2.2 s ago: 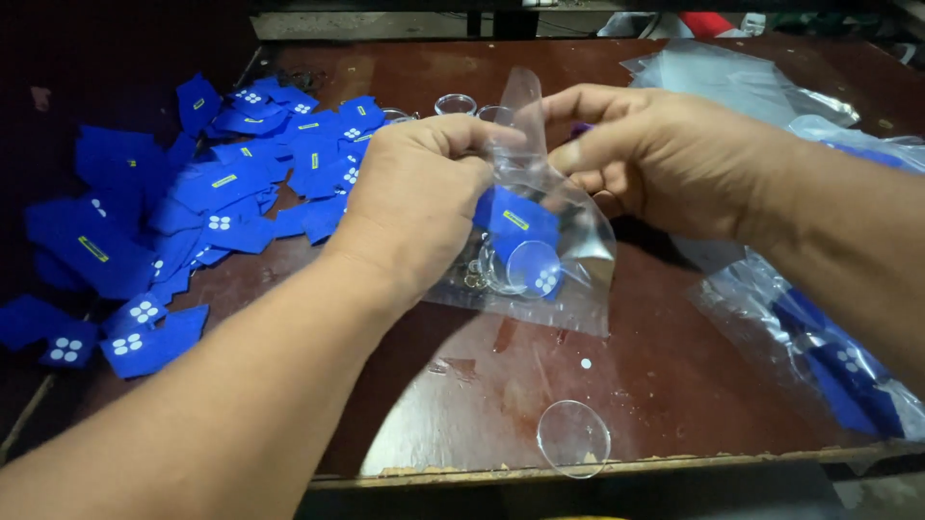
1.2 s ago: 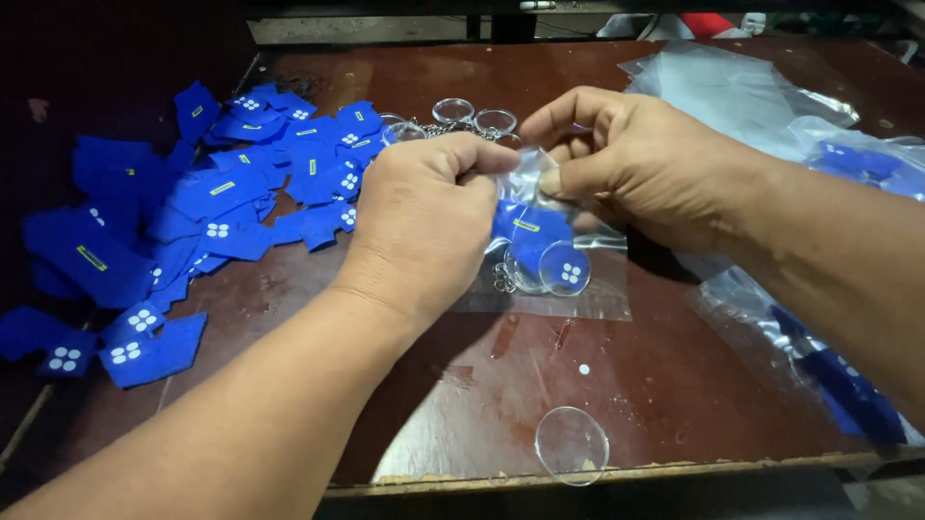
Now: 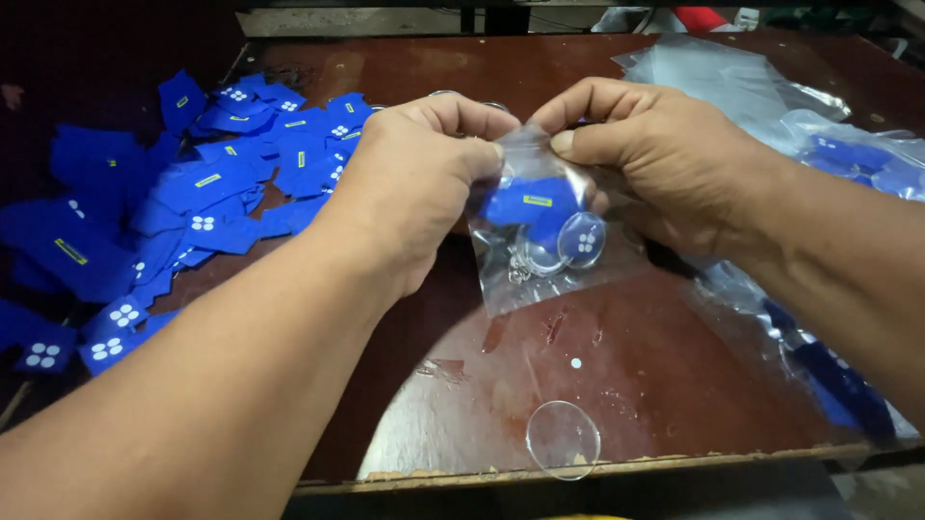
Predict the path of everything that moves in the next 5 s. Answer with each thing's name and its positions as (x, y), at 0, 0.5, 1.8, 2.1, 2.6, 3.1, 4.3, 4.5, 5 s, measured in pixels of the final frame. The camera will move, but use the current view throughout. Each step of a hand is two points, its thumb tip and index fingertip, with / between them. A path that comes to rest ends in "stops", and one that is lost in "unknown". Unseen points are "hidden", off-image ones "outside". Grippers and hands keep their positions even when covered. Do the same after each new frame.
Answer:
clear bag with blue fabric piece and keychain: (546, 224) (548, 217) (537, 232) (531, 216) (530, 205) (545, 220) (544, 228) (544, 223) (552, 230)
purple and metal stapler: (577, 127) (577, 127) (577, 127) (577, 127) (602, 58) (535, 76) (498, 89) (513, 94) (508, 89)
left hand: (493, 169)/(519, 137) (502, 160)/(516, 135) (505, 152)/(490, 180) (486, 143)/(483, 173) (488, 139)/(483, 168) (506, 142)/(496, 170) (497, 147)/(491, 169) (507, 133)/(487, 177) (512, 153)/(487, 184)
right hand: (548, 154)/(539, 133) (563, 150)/(552, 134) (517, 160)/(533, 162) (587, 103)/(601, 65) outside/(592, 26) outside/(559, 18) outside/(513, 72) outside/(511, 69) outside/(504, 77)

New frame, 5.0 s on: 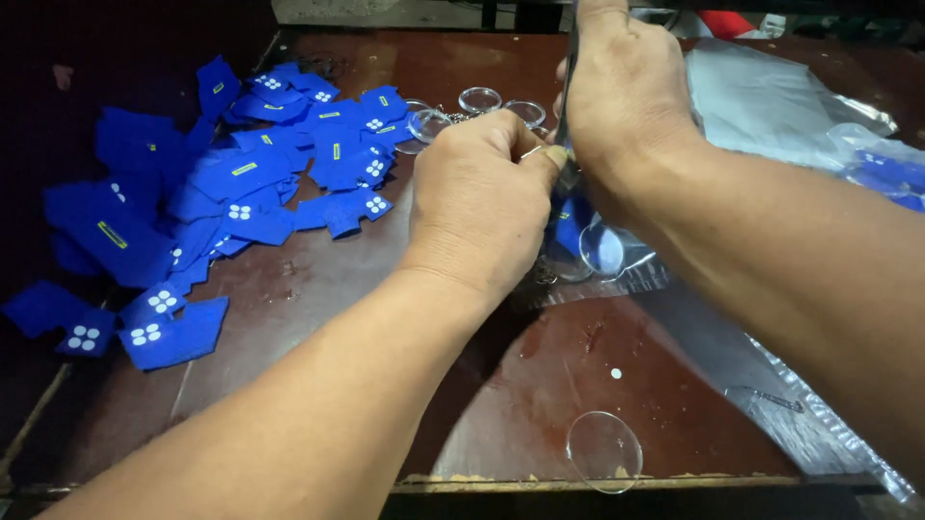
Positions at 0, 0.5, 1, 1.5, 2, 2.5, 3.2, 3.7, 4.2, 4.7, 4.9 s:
clear bag with blue fabric piece and keychain: (596, 238) (617, 241) (600, 224) (584, 183) (698, 142) (890, 97) (862, 163) (845, 204) stops
purple and metal stapler: (568, 94) (610, 87) (656, 98) (672, 176) stops
empty clear plastic bag: hidden hidden hidden hidden hidden hidden hidden hidden (743, 102) (755, 49) outside
left hand: (557, 158)/(532, 189) (590, 149)/(569, 186) (551, 154)/(539, 185) (540, 104)/(541, 145) (556, 151)/(563, 144) (550, 165)/(565, 160) (544, 174)/(547, 190) (541, 160)/(543, 171) (537, 173)/(548, 185) (541, 170)/(549, 189) (546, 173)/(553, 190)
right hand: outside/(558, 80) outside/(605, 79) outside/(623, 62) (601, 131)/(612, 147) (737, 112)/(738, 102) outside (751, 111)/(768, 86) (762, 123)/(768, 124) (798, 122)/(774, 126) (812, 37)/(817, 84) outside/(888, 3)

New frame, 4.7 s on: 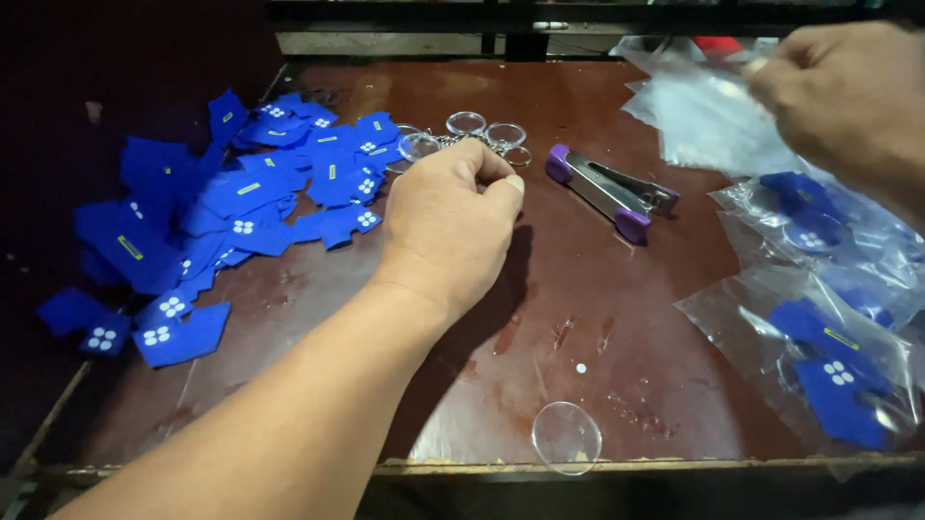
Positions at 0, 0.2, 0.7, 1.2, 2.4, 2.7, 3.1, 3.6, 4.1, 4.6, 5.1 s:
empty clear plastic bag: (701, 75) (740, 27) (517, 214) (487, 277) (498, 292) (502, 270) (502, 274) (517, 266) (515, 264) (520, 248) (516, 239)
left hand: (503, 186)/(512, 203) (506, 189)/(515, 203) (497, 161)/(501, 157) (474, 203)/(483, 152) (475, 102)/(474, 110) (519, 137)/(507, 119) (498, 147)/(477, 183) (486, 164)/(477, 180) (483, 156)/(469, 175) (495, 157)/(478, 184) (491, 153)/(472, 179)
right hand: (748, 65)/(758, 105) (797, 27)/(806, 35) (566, 236)/(567, 176) (564, 101)/(519, 187) (551, 174)/(535, 170) (564, 161)/(552, 146) (561, 161)/(552, 148) (558, 161)/(549, 151) (563, 188)/(539, 178) (553, 181)/(547, 178) (557, 152)/(566, 182)

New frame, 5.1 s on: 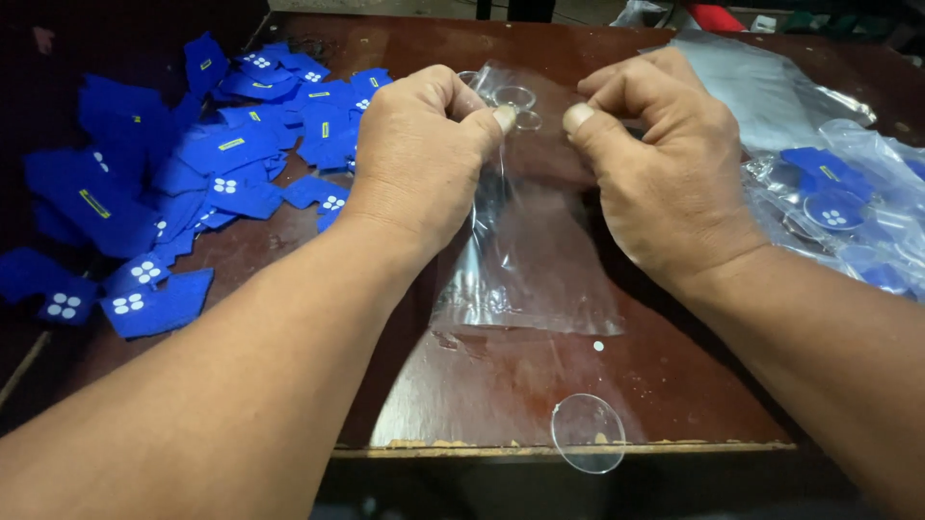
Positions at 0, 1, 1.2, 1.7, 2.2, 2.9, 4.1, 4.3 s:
empty clear plastic bag: (528, 209) (536, 232) (537, 222) (532, 209) (530, 202) (528, 216) (541, 238) (543, 232)
round clear keychain with metal chain: (513, 98) (513, 98) (513, 98) (513, 98) (513, 98) hidden hidden (626, 41)
left hand: (503, 113)/(482, 141) (513, 135)/(484, 148) (515, 133)/(487, 148) (502, 120)/(476, 142) (500, 114)/(475, 139) (503, 121)/(483, 143) (522, 141)/(511, 154) (517, 142)/(507, 151)
right hand: (579, 113)/(588, 146) (515, 109)/(527, 100) (520, 112)/(550, 114) unknown

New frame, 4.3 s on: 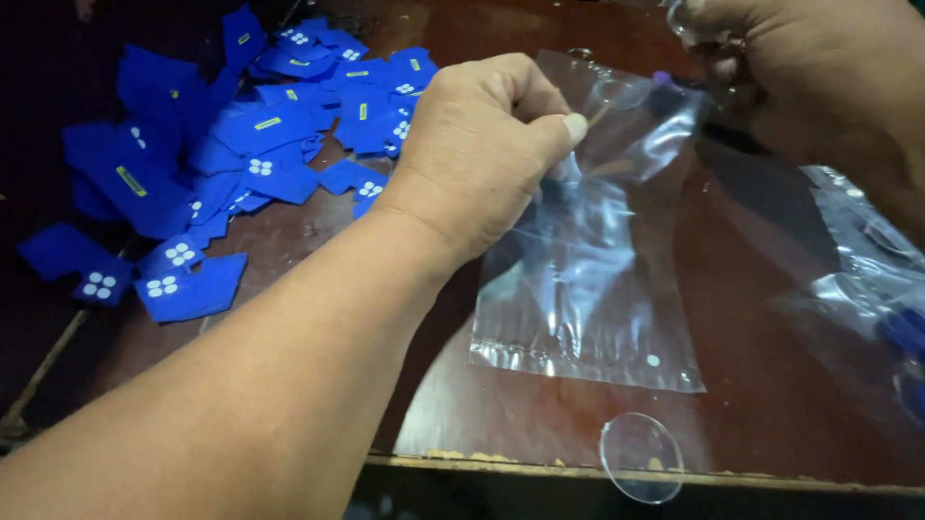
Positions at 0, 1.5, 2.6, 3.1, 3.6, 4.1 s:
empty clear plastic bag: (593, 231) (593, 224) (585, 219) (577, 216) (590, 221) (612, 223)
round clear keychain with metal chain: (697, 20) (652, 40) (626, 57) (634, 30) (649, 56) (666, 50)
left hand: (571, 130)/(560, 140) (567, 111)/(549, 134) (563, 115)/(543, 131) (566, 95)/(552, 129) (564, 86)/(558, 110) (568, 97)/(566, 116)
right hand: (680, 15)/(707, 11) (633, 27)/(613, 17) (619, 45)/(600, 14) (620, 30)/outside (629, 45)/(638, 19) (666, 32)/(675, 3)

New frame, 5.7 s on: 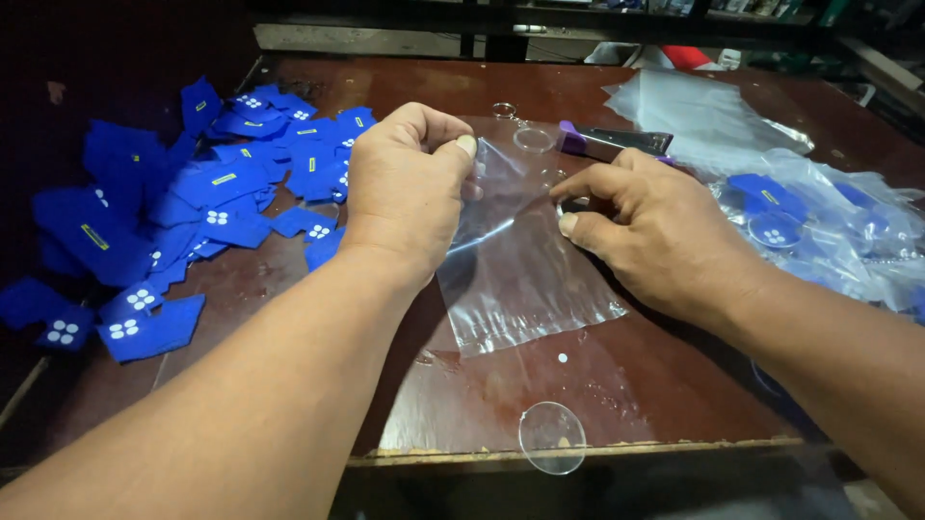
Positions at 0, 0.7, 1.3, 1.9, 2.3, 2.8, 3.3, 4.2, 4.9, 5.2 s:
empty clear plastic bag: (517, 238) (506, 236) (501, 235) (499, 233) (501, 199) (499, 161) (510, 130) (500, 203) (541, 203) (540, 225)
round clear keychain with metal chain: (575, 214) (581, 217) (581, 217) (581, 217) (581, 217) (581, 217) (569, 212) (541, 203) (563, 207) (595, 161)
clear plastic disc: (552, 438) (552, 438) (551, 438) (535, 392) (506, 330) (439, 300) (348, 192) stops
left hand: (464, 146)/(471, 148) (466, 142)/(465, 148) (465, 148)/(469, 154) (465, 146)/(467, 152) (462, 140)/(465, 142) (445, 88)/(460, 100) (444, 59)/(442, 51) (463, 161)/(468, 160) (495, 148)/(502, 138) (475, 155)/(479, 139)
right hand: (568, 219)/(547, 200) (597, 335)/(581, 305) (547, 436)/(593, 346) (505, 382)/(584, 318) (519, 265)/(523, 283) (481, 383)/(463, 308) (573, 215)/(559, 209) (581, 204)/(568, 192) (566, 210)/(594, 207) (602, 155)/(610, 144)

